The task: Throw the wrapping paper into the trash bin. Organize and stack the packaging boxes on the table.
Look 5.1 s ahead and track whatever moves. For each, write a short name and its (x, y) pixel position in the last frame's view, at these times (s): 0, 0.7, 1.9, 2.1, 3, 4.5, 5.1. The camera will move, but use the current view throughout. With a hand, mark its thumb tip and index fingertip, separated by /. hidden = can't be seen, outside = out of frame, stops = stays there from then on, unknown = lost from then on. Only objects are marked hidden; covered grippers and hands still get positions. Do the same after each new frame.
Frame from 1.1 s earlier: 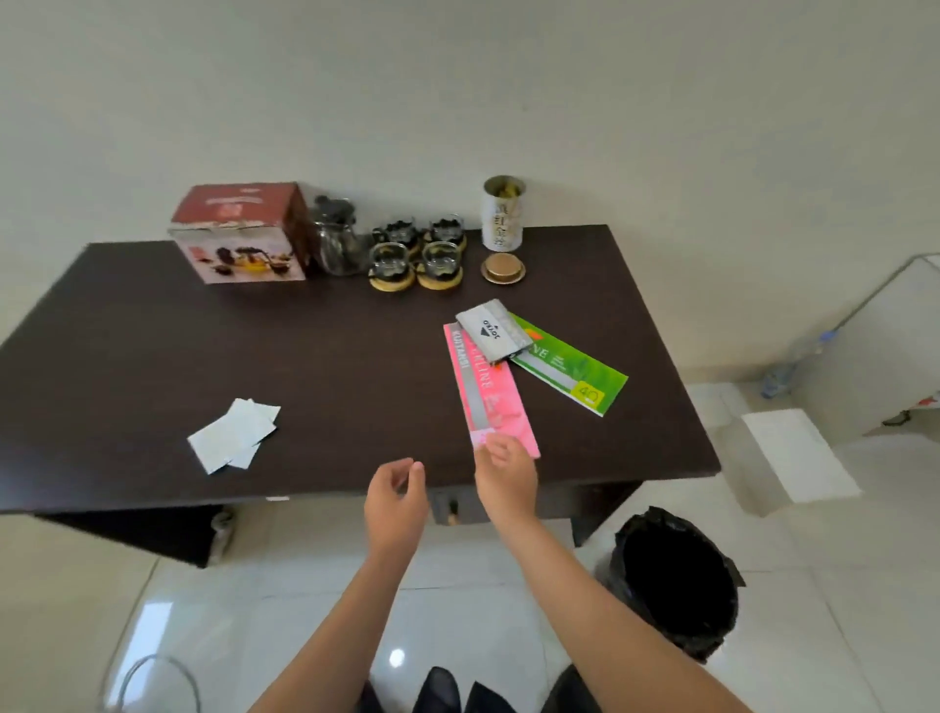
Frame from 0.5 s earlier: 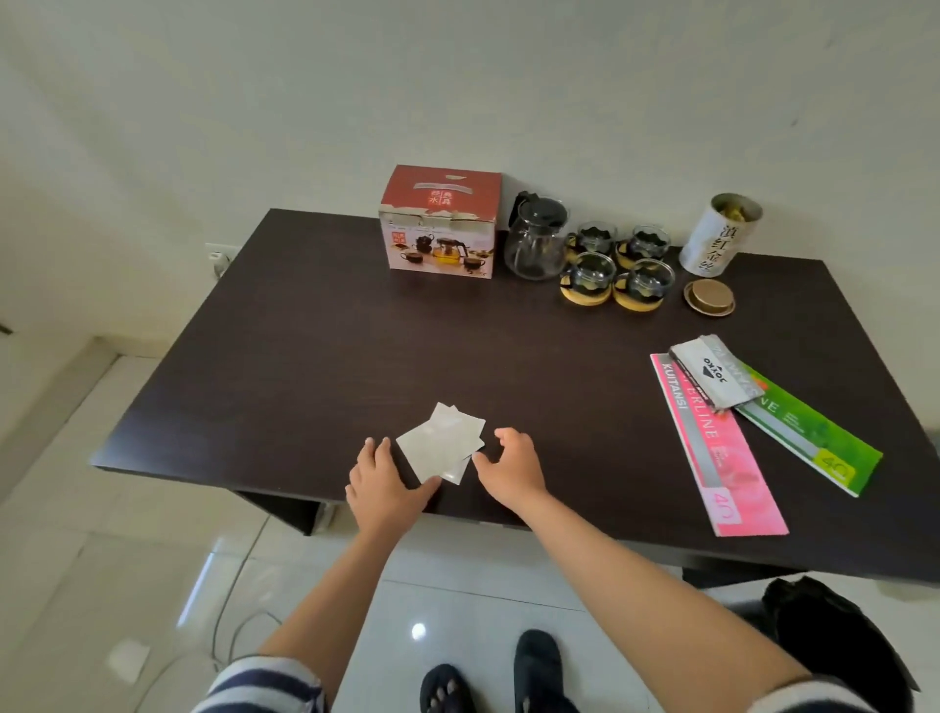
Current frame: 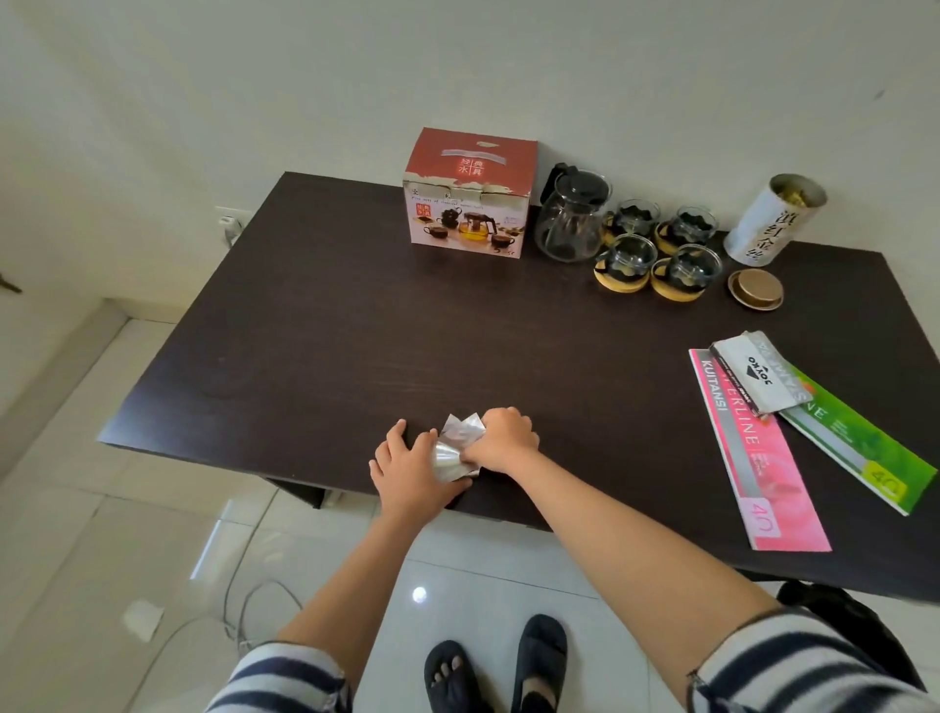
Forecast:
silvery wrapping papers: (457, 447) (591, 480) outside hidden hidden hidden hidden
pink receipt book: (755, 448) (755, 448) (755, 448) (755, 448) (755, 448) (740, 463) (728, 470)
green receipt book: (840, 429) (840, 429) (840, 429) (840, 429) (840, 429) (784, 467) (747, 458)
left hand: (473, 475)/(433, 431) (554, 480)/(554, 477) outside outside outside (741, 368)/(698, 359) (736, 404)/(713, 397)
right hand: (468, 457)/(483, 437) (609, 482)/(612, 473) outside outside outside (765, 353)/(770, 371) (771, 425)/(769, 416)

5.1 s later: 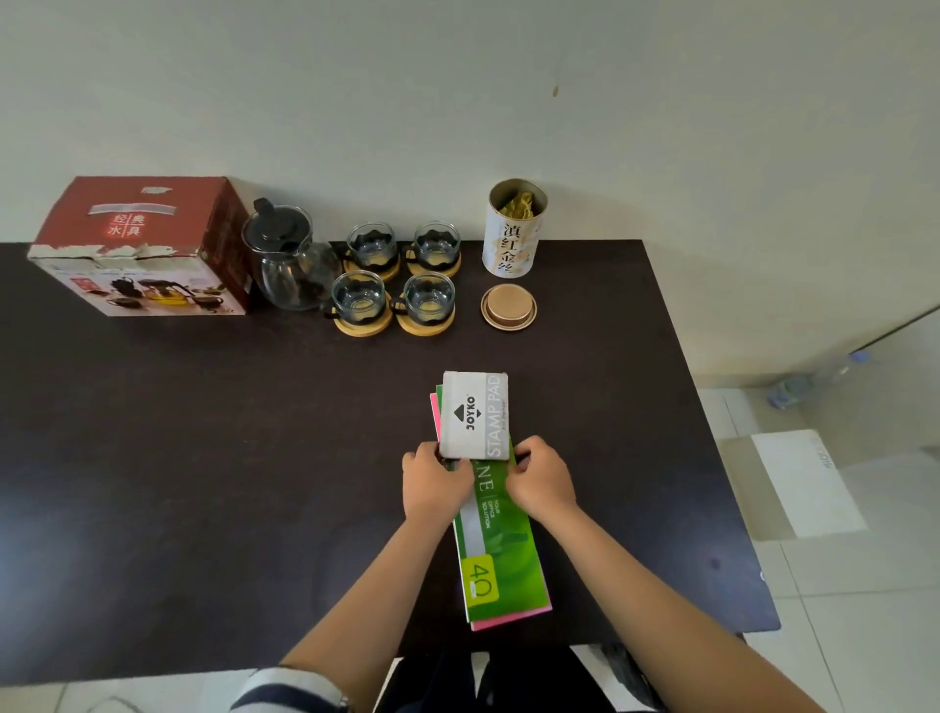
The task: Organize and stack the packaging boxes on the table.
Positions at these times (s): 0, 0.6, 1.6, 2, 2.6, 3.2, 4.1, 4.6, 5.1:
pink receipt book: (467, 529) (452, 509) hidden hidden hidden hidden hidden hidden hidden
green receipt book: (492, 507) (488, 502) (489, 510) (495, 516) (489, 511) (489, 512) (541, 444) (598, 328) (591, 326)
grey Joyko stamp pad box: (474, 416) (477, 422) (475, 432) (479, 436) (473, 427) (468, 426) (529, 362) (586, 262) (581, 264)
left hand: (461, 459)/(447, 450) (483, 566)/(464, 529) (472, 638)/(479, 608) (509, 612)/(460, 546) (442, 423)/(450, 432) (443, 424)/(447, 435) (504, 354)/(499, 364) (572, 265)/(574, 269) (566, 267)/(564, 273)
right hand: (508, 469)/(510, 456) (519, 585)/(522, 529) (533, 617)/(522, 581) (524, 532)/(532, 493) (502, 409)/(502, 393) (498, 421)/(497, 432) (549, 365)/(550, 362) (609, 261)/(607, 268) (602, 264)/(601, 270)

